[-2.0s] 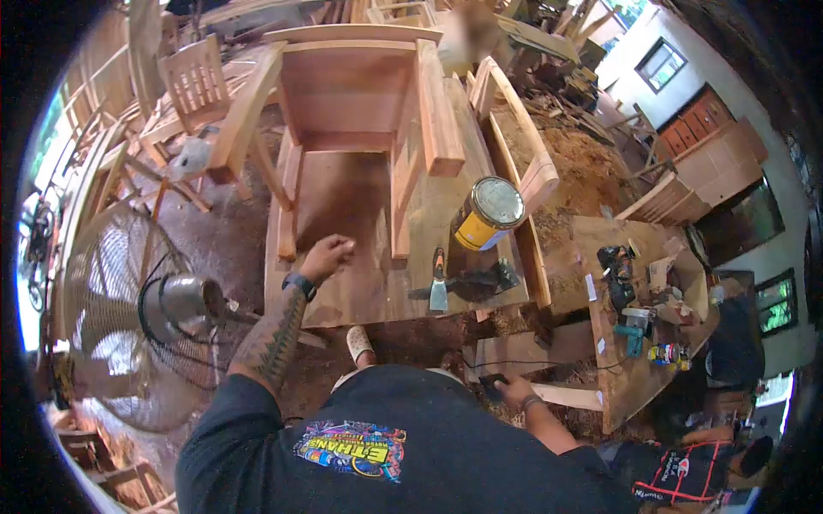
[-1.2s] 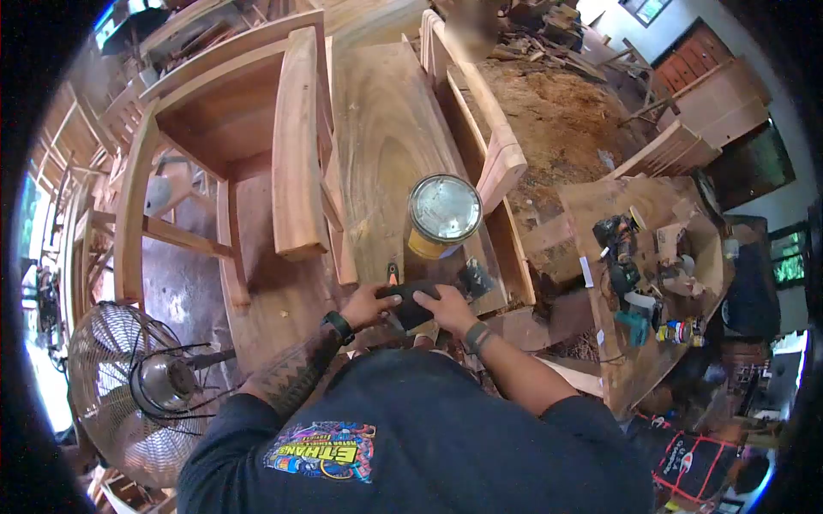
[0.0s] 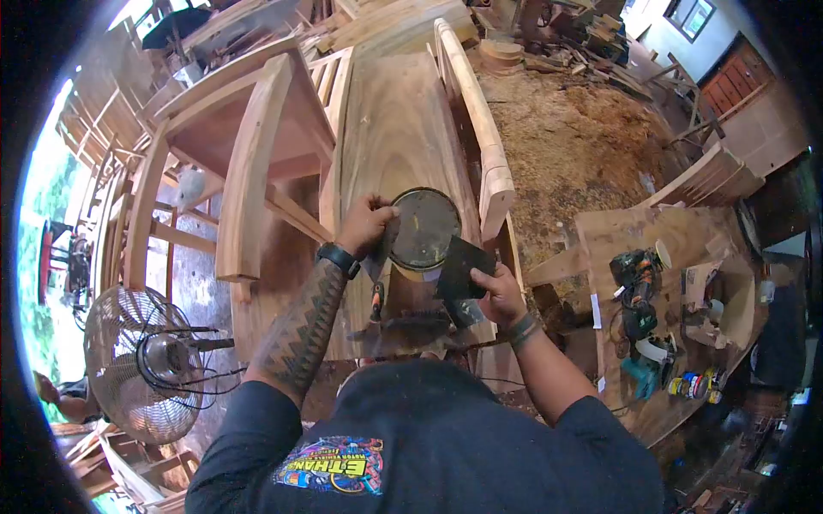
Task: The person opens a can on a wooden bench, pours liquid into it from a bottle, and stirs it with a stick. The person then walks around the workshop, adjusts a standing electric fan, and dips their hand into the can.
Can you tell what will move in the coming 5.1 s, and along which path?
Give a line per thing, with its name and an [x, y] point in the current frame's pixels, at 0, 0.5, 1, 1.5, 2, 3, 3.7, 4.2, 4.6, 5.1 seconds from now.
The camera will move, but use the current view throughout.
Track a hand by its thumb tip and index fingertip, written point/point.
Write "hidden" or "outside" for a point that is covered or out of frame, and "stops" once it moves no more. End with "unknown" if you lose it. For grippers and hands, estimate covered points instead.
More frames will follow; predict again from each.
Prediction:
round metal can lid: [423, 229] hidden hidden hidden hidden hidden [403, 312] [401, 258] [420, 229] [410, 231]
black flat scraper: [465, 270] hidden hidden hidden [439, 222] [452, 309] [451, 298] [463, 302] [446, 299] [456, 298]
dark flat scraper blade: [378, 254] [363, 284] [349, 312] [357, 309] [344, 307] [326, 317] [338, 340] [354, 333] [364, 329] [375, 324]
left hand: [394, 208]/[392, 205] [374, 302]/[390, 267] [394, 298]/[399, 266] [405, 296]/[399, 266] [394, 301]/[398, 266] [376, 318]/[395, 277] [389, 310]/[397, 288] [369, 245]/[369, 233] [384, 209]/[383, 201] [363, 278]/[372, 282]
right hand: [473, 271]/[464, 264] [425, 227]/[418, 221] [427, 253]/[428, 250] [428, 248]/[425, 243] [442, 226]/[433, 217] [456, 301]/[452, 303] [455, 296]/[448, 297] [468, 290]/[466, 288] [450, 285]/[444, 279] [460, 289]/[456, 282]

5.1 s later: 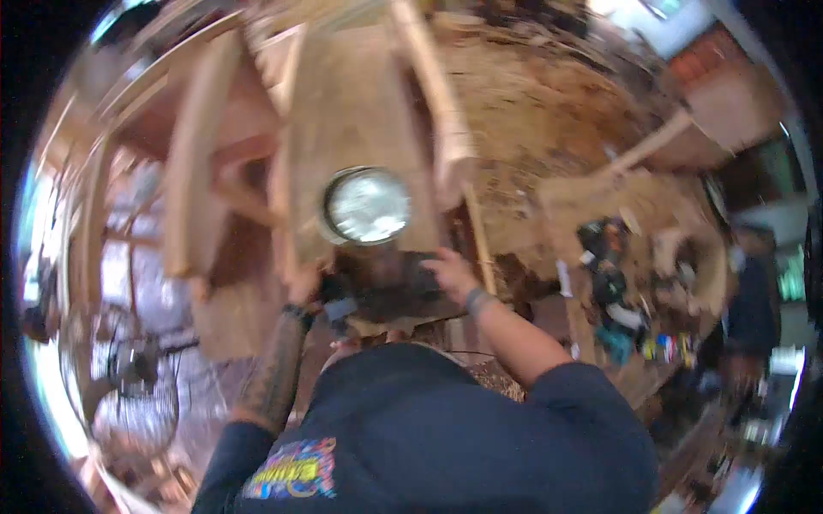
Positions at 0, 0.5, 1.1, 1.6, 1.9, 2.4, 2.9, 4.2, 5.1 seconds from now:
yellow metal can: [364, 212] [364, 212] [376, 226] [361, 215] [364, 219] [406, 237] [577, 435] [695, 413] [736, 311]
round metal can lid: [368, 206] [368, 206] [379, 201] [362, 186] [369, 189] [415, 209] [591, 432] [704, 413] [743, 308]
black flat scraper: [419, 271] [368, 274] hidden hidden hidden hidden hidden hidden hidden
left hand: [322, 258]/[332, 262] [318, 260]/[313, 242] [390, 229]/[401, 177] [371, 203]/[394, 170] [373, 225]/[398, 176] [411, 258]/[460, 205] [579, 468]/[619, 433] [699, 430]/[712, 415] [745, 322]/[752, 304]
right hand: [423, 262]/[419, 255] [387, 266]/[386, 263] [438, 292]/[435, 299] [413, 434]/[423, 430] [383, 464]/[387, 462] [422, 486]/[422, 488] [462, 487]/[461, 487] [627, 469]/[622, 469] [695, 396]/[691, 399]

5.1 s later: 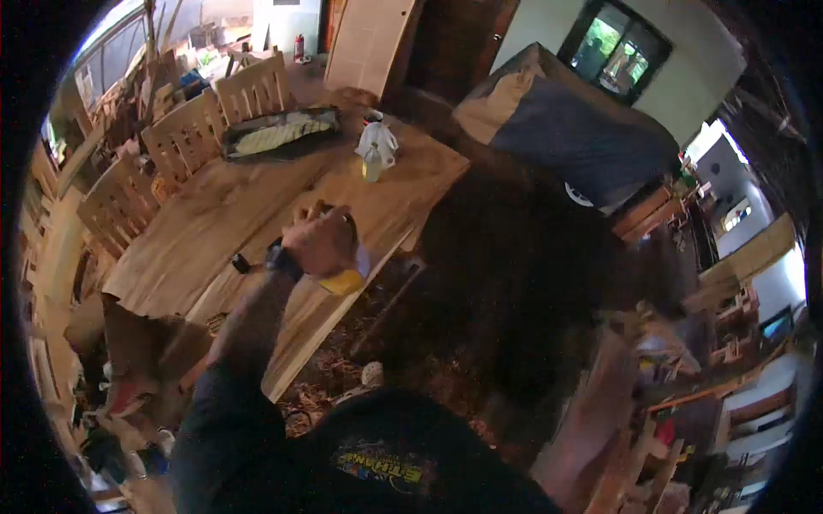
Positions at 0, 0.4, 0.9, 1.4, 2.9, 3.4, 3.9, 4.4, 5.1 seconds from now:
yellow metal can: [339, 260] [333, 210] [327, 204] [321, 198] stops
round metal can lid: [337, 238] hidden hidden hidden [315, 183] stops
flat wooden stick: [209, 357] [209, 357] [209, 357] [209, 357] [209, 357] [209, 357] [209, 357] [214, 372] [385, 171]
left hand: [355, 264]/[343, 206] [362, 186]/[351, 157] [384, 145]/[377, 139] [366, 153]/[365, 157] [386, 152]/[380, 150] [380, 175]/[366, 171] [296, 301]/[291, 309] [224, 369]/[215, 364] [379, 225]/[377, 221]
right hand: [481, 427]/[482, 431] [507, 367]/[507, 374] [519, 256]/[523, 264] [519, 279]/[516, 287] [490, 217]/[489, 219] [467, 209]/[464, 209] [452, 231]/[446, 232] [416, 243]/[415, 245] [380, 177]/[365, 172]

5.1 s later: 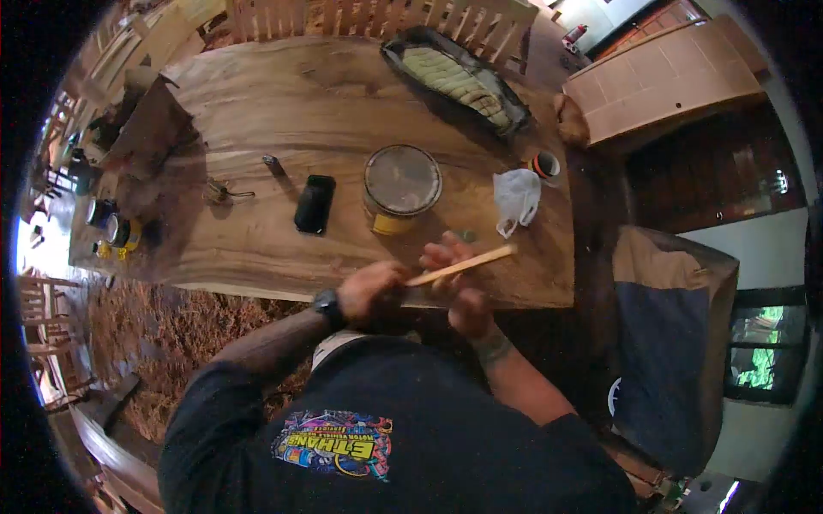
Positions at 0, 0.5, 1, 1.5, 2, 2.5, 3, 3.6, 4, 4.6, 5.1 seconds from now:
round metal can lid: [403, 179] [403, 179] [403, 179] [403, 179] [403, 179] [405, 179] [409, 183] [371, 246] [390, 270] [373, 258] [374, 257]
small glass bottle with green label: [463, 239] [459, 242] [462, 232] [456, 233] [472, 251] [469, 250] [443, 257] [450, 227] [456, 200] [462, 197] [451, 178]
flat wooden stick: [463, 265] [502, 288] [496, 268] [497, 290] [508, 263] [495, 262] stops
left hand: [400, 296]/[408, 286] [464, 250]/[475, 234] [479, 244]/[474, 230] [473, 233]/[463, 233] [492, 214]/[486, 219] [415, 169]/[411, 154] [408, 136]/[399, 136] [340, 190]/[344, 183] [388, 226]/[387, 212] [376, 191]/[372, 206] [374, 194]/[377, 204]
right hand: [436, 278]/[441, 241] [485, 259]/[488, 261] [480, 250]/[484, 250] [480, 255]/[480, 248] [495, 229]/[513, 210] [449, 259]/[474, 221] [431, 247]/[440, 218] [439, 226]/[442, 205] [449, 217]/[451, 165] [455, 221]/[453, 175] [446, 210]/[446, 165]

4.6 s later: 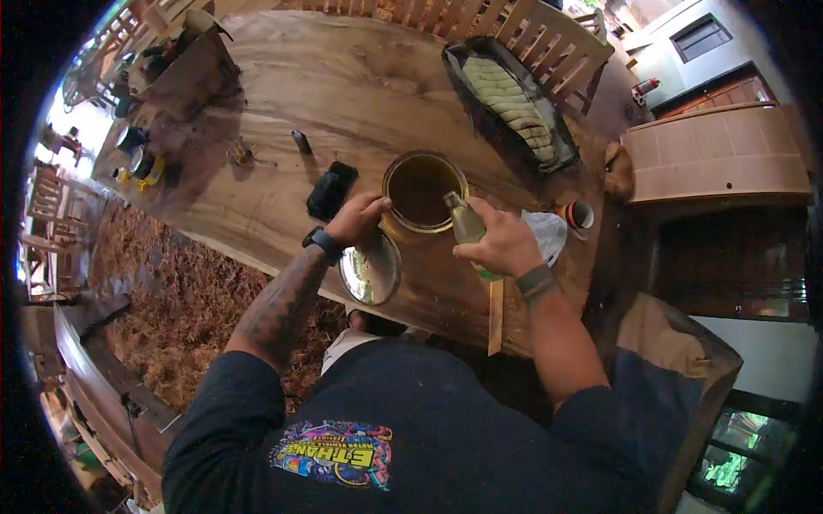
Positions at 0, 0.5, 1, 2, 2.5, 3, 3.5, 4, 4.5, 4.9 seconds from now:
round metal can lid: [369, 266] [371, 265] [370, 270] [364, 271] [362, 270] [350, 282] [368, 266] [368, 265] [417, 295] [453, 293]
small glass bottle with green label: [471, 234] [465, 215] [471, 223] [465, 245] [467, 234] [479, 254] [485, 261] stops
left hand: [390, 199]/[383, 213] [388, 201]/[390, 211] [386, 207]/[387, 217] [383, 212]/[383, 218] [382, 211]/[388, 215] [365, 228]/[373, 228] [390, 203]/[387, 213] [390, 201]/[388, 212] [476, 276]/[475, 253] [498, 275]/[498, 263]
right hand: [462, 254]/[475, 204] [455, 240]/[470, 192] [456, 253]/[475, 205] [454, 269]/[472, 221] [456, 260]/[476, 209] [469, 272]/[485, 240] [474, 268]/[496, 250] [465, 273]/[495, 248] [495, 294]/[508, 280] [507, 268]/[508, 266]

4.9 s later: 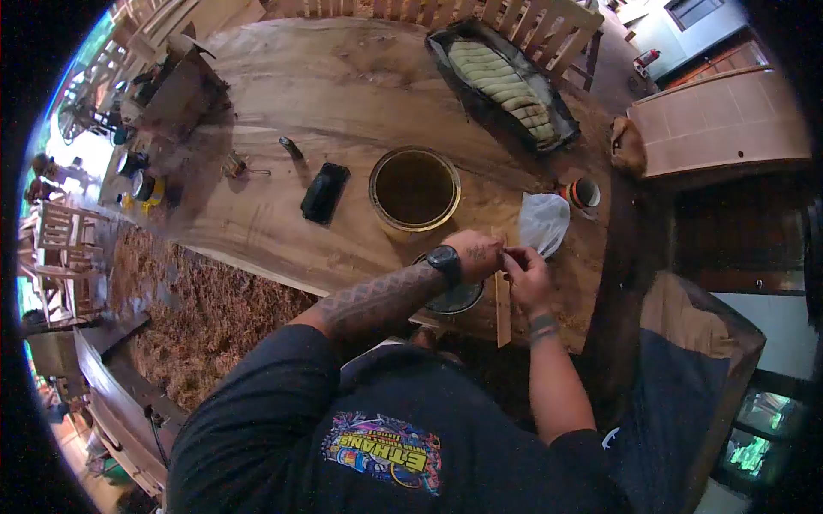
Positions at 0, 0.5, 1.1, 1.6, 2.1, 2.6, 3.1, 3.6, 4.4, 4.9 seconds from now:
round metal can lid: [450, 285] [457, 292] [427, 300] [352, 276] [386, 204] [428, 194] [394, 165] hidden hidden hidden
left hand: [497, 264]/[496, 251] [501, 264]/[501, 253] [476, 288]/[476, 250] [375, 237]/[361, 234] [435, 146]/[420, 139] [441, 231]/[460, 177] [422, 164]/[440, 135] [565, 385]/[581, 373] [601, 441]/[602, 436] [569, 505]/[565, 501]
right hand: [505, 256]/[507, 253] [503, 251]/[506, 249] [505, 248]/[511, 254] [504, 310]/[519, 296] [498, 315]/[515, 302] [510, 408]/[518, 410] [453, 450]/[452, 455] [487, 487]/[489, 486] outside outside

